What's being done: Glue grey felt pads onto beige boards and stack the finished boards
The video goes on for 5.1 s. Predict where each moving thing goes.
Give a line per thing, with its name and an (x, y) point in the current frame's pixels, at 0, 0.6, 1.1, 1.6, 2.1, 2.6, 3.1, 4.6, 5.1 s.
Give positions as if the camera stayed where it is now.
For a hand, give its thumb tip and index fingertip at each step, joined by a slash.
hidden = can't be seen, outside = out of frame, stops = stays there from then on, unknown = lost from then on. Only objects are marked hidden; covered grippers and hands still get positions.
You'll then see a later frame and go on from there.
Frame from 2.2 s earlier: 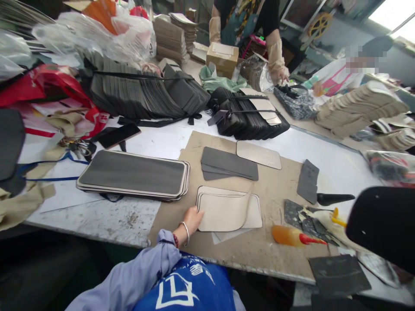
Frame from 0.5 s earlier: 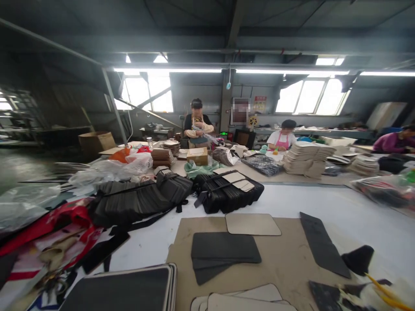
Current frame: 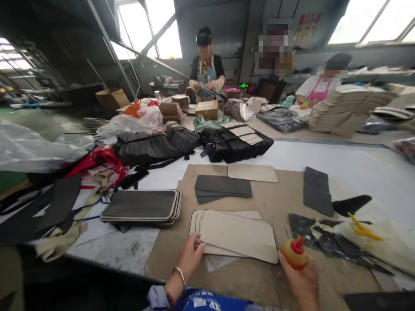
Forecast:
glue bottle with red nozzle: (295, 254) (241, 258) (256, 255) (227, 243) (213, 227) (238, 225) (227, 224) (248, 258) (276, 266)
left hand: (205, 247)/(204, 240) (247, 277)/(249, 255) (206, 256)/(212, 240) (207, 258)/(211, 246) (203, 251)/(207, 246) (203, 250)/(207, 246) (203, 248)/(208, 246) (196, 251)/(204, 249) (196, 251)/(204, 250)
right hand: (277, 254)/(288, 255) (243, 276)/(256, 254) (265, 269)/(266, 260) (234, 254)/(246, 249) (219, 239)/(228, 232) (243, 237)/(254, 236) (233, 237)/(240, 231) (251, 272)/(261, 268) (277, 275)/(293, 277)

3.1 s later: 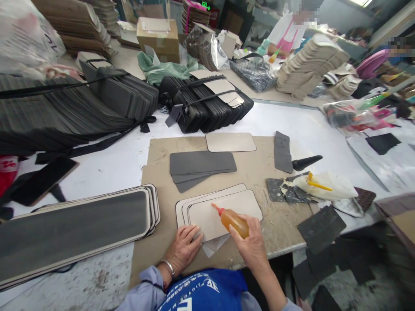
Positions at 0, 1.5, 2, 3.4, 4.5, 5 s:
glue bottle with red nozzle: (233, 222) (259, 248) (280, 242) (281, 230) (286, 226) (279, 208)
grey felt pad: (203, 162) (203, 162) (203, 162) (207, 160) (227, 212) (228, 212)
left hand: (200, 242)/(204, 237) (192, 247)/(201, 242) (192, 247)/(201, 242) (198, 164)/(197, 165) (229, 231)/(228, 226) (231, 234)/(230, 229)
right hand: (235, 226)/(240, 217) (257, 253)/(264, 245) (276, 245)/(285, 240) (294, 230)/(281, 225) (294, 227)/(286, 221) (286, 208)/(280, 203)

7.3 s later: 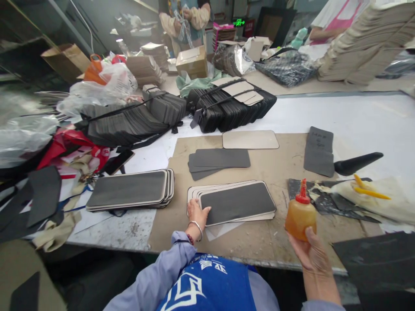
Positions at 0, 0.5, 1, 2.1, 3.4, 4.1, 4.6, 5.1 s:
glue bottle with red nozzle: (301, 218) (311, 215) (308, 216) stops
beige board: (236, 203) (236, 203) (236, 203) (227, 209) (212, 212) (214, 213) (210, 214) (129, 190)
grey felt pad: (236, 202) (234, 202) (234, 201) (229, 209) (214, 212) (215, 213) (211, 214) (133, 190)
left hand: (208, 208)/(199, 200) (205, 207)/(197, 202) (205, 206)/(198, 203) (193, 213)/(191, 212) (180, 215)/(181, 220) (181, 214)/(182, 217) (162, 220)/(167, 219) (75, 193)/(86, 195)
right hand: (306, 225)/(302, 214) (301, 221)/(312, 214) (293, 220)/(315, 220) (255, 202)/(262, 203) (243, 205)/(251, 215) (246, 206)/(254, 216) (245, 206)/(246, 207) (157, 181)/(166, 184)

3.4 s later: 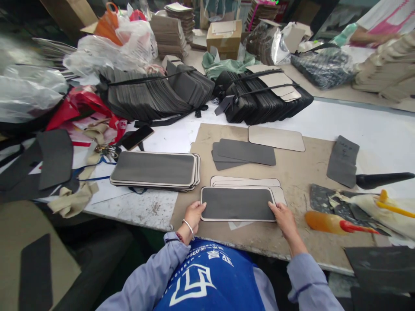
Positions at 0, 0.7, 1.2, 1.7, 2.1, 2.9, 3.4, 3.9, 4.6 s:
glue bottle with red nozzle: (327, 223) (327, 223) (327, 223) (327, 223) (327, 223) (327, 223) (327, 223) (326, 219) (256, 208)
beige board: (237, 204) (241, 206) (242, 207) (159, 170) (154, 167) (156, 169) (151, 170) stops
grey felt pad: (237, 204) (239, 206) (241, 206) (164, 171) (158, 169) (157, 170) (151, 170) stops
left hand: (208, 203)/(206, 208) (210, 202)/(208, 205) (199, 206)/(199, 205) (109, 166)/(115, 168) (114, 160)/(118, 166) (111, 163)/(109, 164) (201, 211)/(203, 200) (213, 214)/(222, 205) (223, 216)/(224, 206)
right hand: (269, 202)/(276, 212) (274, 203)/(278, 214) (280, 204)/(276, 204) (197, 166)/(200, 170) (185, 164)/(192, 174) (193, 169)/(199, 176) (296, 226)/(303, 233) (312, 215)/(325, 223) (258, 212)/(265, 204)

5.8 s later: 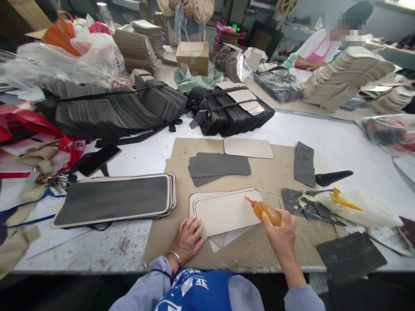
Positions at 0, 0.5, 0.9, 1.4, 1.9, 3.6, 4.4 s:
glue bottle with red nozzle: (267, 213) (224, 234) (265, 237) (290, 232) (262, 236) (302, 215) (302, 215)
left hand: (203, 237)/(204, 227) (202, 237)/(202, 232) (202, 237)/(202, 233) (203, 236)/(203, 232) (203, 235)/(204, 231) (212, 175)/(213, 172) (218, 177)/(218, 177)
right hand: (264, 214)/(273, 211) (228, 236)/(233, 228) (262, 239)/(270, 234) (290, 233)/(300, 232) (266, 239)/(271, 232) unknown

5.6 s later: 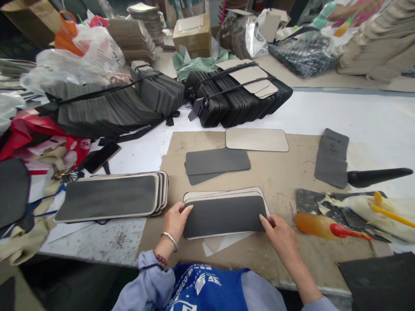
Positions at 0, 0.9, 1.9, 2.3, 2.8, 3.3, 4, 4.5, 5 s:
beige board: (225, 217) (225, 217) (225, 217) (225, 217) (225, 217) (225, 217) (226, 217) (208, 231) (93, 202)
grey felt pad: (224, 216) (224, 212) (224, 216) (226, 214) (225, 212) (224, 213) (223, 220) (199, 238) (41, 214)
left hand: (192, 206)/(186, 215) (191, 205)/(188, 212) (188, 207)/(185, 209) (217, 219)/(217, 204) (219, 220)/(217, 203) (214, 217)/(213, 201) (182, 217)/(186, 217) (150, 225)/(157, 229) (23, 207)/(45, 205)
right hand: (262, 217)/(267, 227) (261, 212)/(265, 223) (259, 214)/(264, 222) (260, 213)/(264, 222) (256, 207)/(267, 200) (253, 201)/(257, 188) (264, 213)/(266, 213) (256, 230)/(260, 222) (142, 193)/(156, 188)

